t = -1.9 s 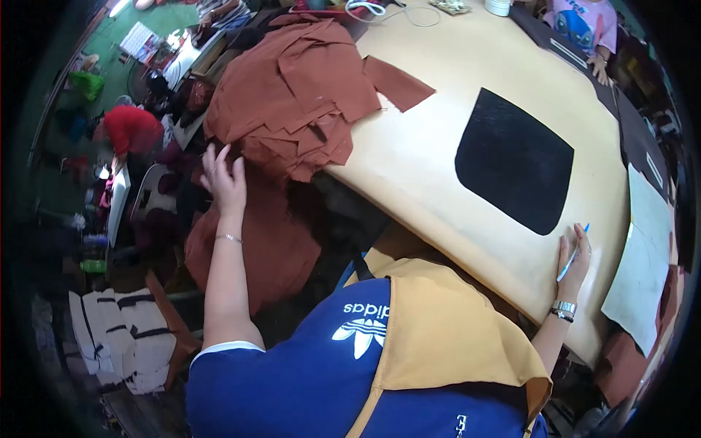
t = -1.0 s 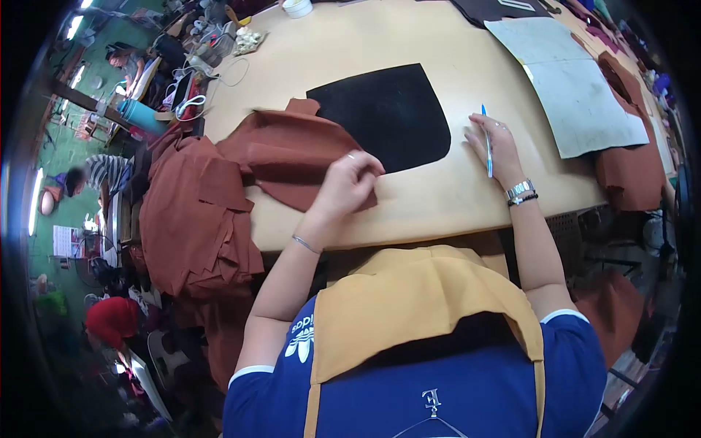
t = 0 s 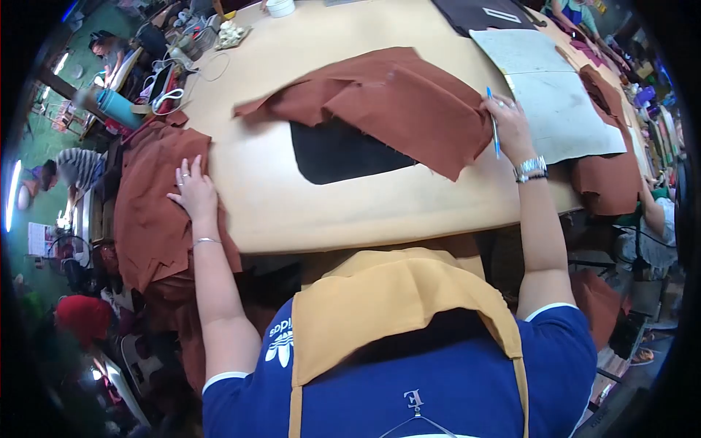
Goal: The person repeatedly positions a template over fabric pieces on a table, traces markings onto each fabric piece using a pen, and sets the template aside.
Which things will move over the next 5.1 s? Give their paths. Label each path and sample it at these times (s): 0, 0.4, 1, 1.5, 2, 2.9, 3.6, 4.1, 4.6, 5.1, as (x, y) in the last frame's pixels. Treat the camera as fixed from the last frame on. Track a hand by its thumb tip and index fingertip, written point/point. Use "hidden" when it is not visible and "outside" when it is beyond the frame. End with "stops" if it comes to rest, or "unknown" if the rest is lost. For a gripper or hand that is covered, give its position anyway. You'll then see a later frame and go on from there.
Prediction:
blue ballpoint pen: (494, 124) (459, 172) (478, 97) (331, 191) (390, 206) outside (474, 183) (474, 164) (453, 152) (454, 151)
rust-brown fabric piece: (394, 104) (424, 109) (408, 110) (348, 127) (338, 141) (380, 16) (385, 127) (384, 158) (389, 157) (374, 159)
left hand: (203, 177)/(197, 157) (307, 176)/(277, 131) (357, 188)/(358, 177) (378, 255)/(379, 237) (312, 204)/(314, 183) outside (299, 181)/(301, 172) (265, 118)/(271, 114) (333, 84)/(324, 77) (272, 84)/(254, 85)
right hand: (489, 112)/(484, 108) (454, 161)/(446, 161) (469, 86)/(469, 82) (322, 193)/(305, 183) (380, 216)/(377, 195) outside (467, 175)/(461, 168) (454, 161)/(458, 145) (436, 150)/(441, 135) (435, 149)/(441, 135)

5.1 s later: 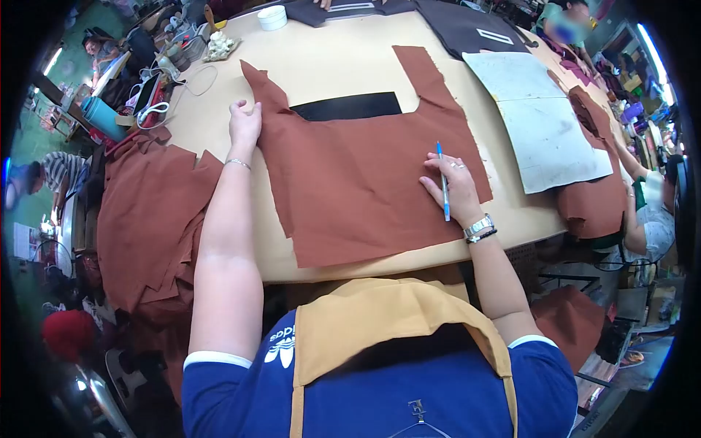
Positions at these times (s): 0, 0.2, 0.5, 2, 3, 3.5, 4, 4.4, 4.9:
blue ballpoint pen: (444, 182) (443, 182) (448, 190) (461, 189) (563, 195) (551, 195) (537, 195) (523, 195) (505, 191)
white cardboard template: (531, 123) (531, 123) (531, 123) (531, 123) (536, 122) (500, 85) (360, 85) (391, 196) (392, 190)
rust-brown fabric piece: (361, 186) (356, 185) (360, 189) (383, 183) (391, 266) stops
left hand: (260, 104)/(241, 103) (270, 117)/(245, 109) (283, 158)/(272, 139) (301, 176)/(316, 150) (300, 190)/(288, 154) (296, 166)/(288, 140) (279, 137)/(310, 116) (293, 192)/(281, 176) (297, 191)/(272, 169)
right hand: (425, 180)/(431, 166) (426, 180)/(432, 165) (431, 186)/(436, 173) (443, 185)/(450, 168) (560, 168)/(555, 167) (607, 72)/(600, 61) (574, 57)/(544, 48) (496, 184)/(499, 169) (481, 190)/(492, 178)

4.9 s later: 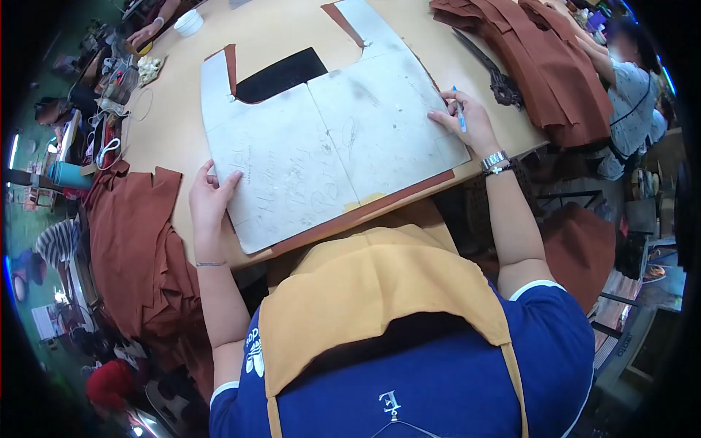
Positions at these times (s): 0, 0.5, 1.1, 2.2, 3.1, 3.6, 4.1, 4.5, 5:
blue ballpoint pen: (459, 111) (470, 110) (471, 109) (340, 56) (318, 56) (254, 75) (275, 60) (402, 35) (397, 36)
left hand: (239, 173)/(213, 162) (228, 175)/(214, 161) (229, 176)/(215, 163) (301, 118)/(291, 89) (285, 124)/(259, 110) (285, 124)/(250, 102) (285, 124)/(257, 108) stops
right hand: (430, 116)/(441, 100) (446, 107)/(447, 98) (444, 111)/(448, 97) (318, 66)/(320, 66) (295, 65)/(295, 64) (239, 91)/(243, 89) (258, 71)/(260, 72) (377, 39)/(378, 40) (373, 43)/(376, 45)

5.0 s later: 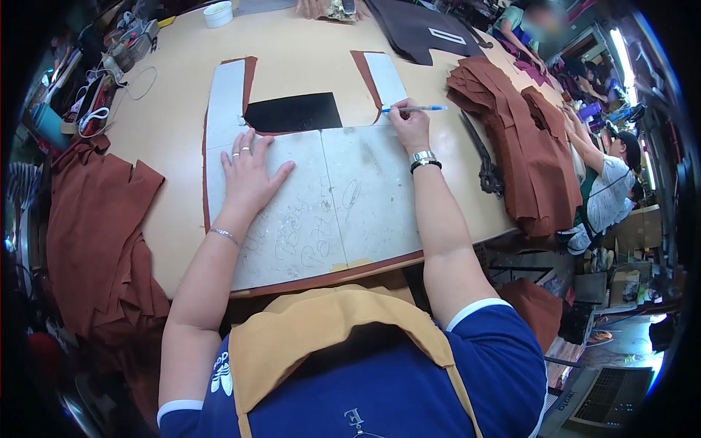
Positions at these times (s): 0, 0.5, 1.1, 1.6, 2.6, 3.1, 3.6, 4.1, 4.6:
blue ballpoint pen: (415, 108) (444, 167) (544, 184) (410, 117) (459, 228) (448, 222) (449, 231) (415, 184) (397, 187)
white cardboard template: (331, 197) (341, 210) (419, 133) (496, 120) stops
rust-brown fabric piece: (334, 277) (334, 277) (334, 277) (334, 277) (334, 277) (334, 277) (323, 209) (191, 278) (125, 367)
left hand: (289, 164)/(267, 140) (302, 184)/(276, 152) (255, 187)/(227, 157) (258, 196)/(228, 162) (255, 194)/(230, 160) unknown
right hand: (391, 108)/(393, 110) (431, 157)/(438, 151) (536, 156)/(539, 151) (403, 108)/(406, 99) (431, 230)/(453, 204) (424, 233)/(448, 196) (433, 226)/(452, 199) (395, 176)/(402, 155) (377, 185)/(382, 165)

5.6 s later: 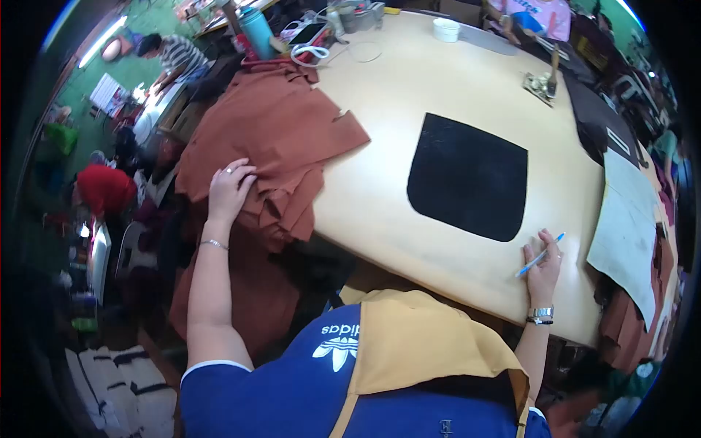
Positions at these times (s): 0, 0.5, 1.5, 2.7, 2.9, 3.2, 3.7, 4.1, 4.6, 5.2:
blue ballpoint pen: (541, 255) (539, 255) (515, 259) (604, 117) (661, 120) (609, 222) (542, 286) (567, 292) hidden hidden
white cardboard template: (627, 230) (627, 230) (627, 230) (627, 230) (627, 230) (627, 230) (627, 230) (627, 230) (631, 229) (594, 137)
rust-brown fabric piece: (263, 131) (283, 123) (419, 168) (508, 129) (569, 34) (532, 124) (495, 200) (495, 220) stops
left hand: (252, 177)/(250, 168) (352, 125)/(359, 132) (411, 207)/(424, 197) (444, 42)/(458, 41) outside (433, 125)/(445, 117) (408, 214)/(418, 210) (402, 237)/(397, 219) (437, 269)/(451, 230) (453, 179)/(468, 184)
right hand: (527, 249)/(541, 234) (527, 249)/(541, 237) (491, 257)/(511, 236) (611, 117)/(603, 103) unknown

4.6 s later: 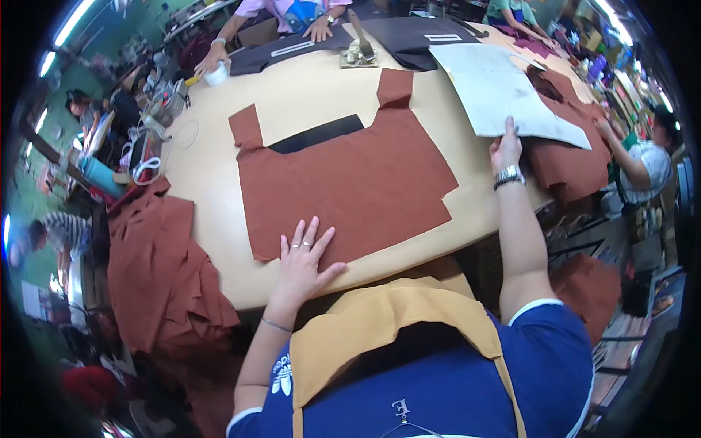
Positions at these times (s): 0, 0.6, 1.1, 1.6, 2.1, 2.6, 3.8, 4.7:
blue ballpoint pen: hidden hidden (503, 153) (459, 172) (454, 169) (470, 176) (475, 172) (385, 124)
white cardboard template: (498, 92) (375, 61) (350, 182) (362, 186) (365, 183) (364, 191) (354, 195) (339, 183)
left hand: (344, 267)/(330, 229) (285, 197)/(308, 187) (254, 212)/(245, 199) (263, 221)/(248, 208) (262, 223)/(245, 210) (255, 223)/(246, 209) (252, 220)/(242, 206) (326, 168)/(317, 145)
right hand: (507, 115)/(504, 123) outside (453, 151)/(449, 134) (436, 179)/(448, 155) (436, 174)/(444, 156) (448, 172)/(450, 160) (451, 162)/(451, 156) (360, 132)/(361, 131)

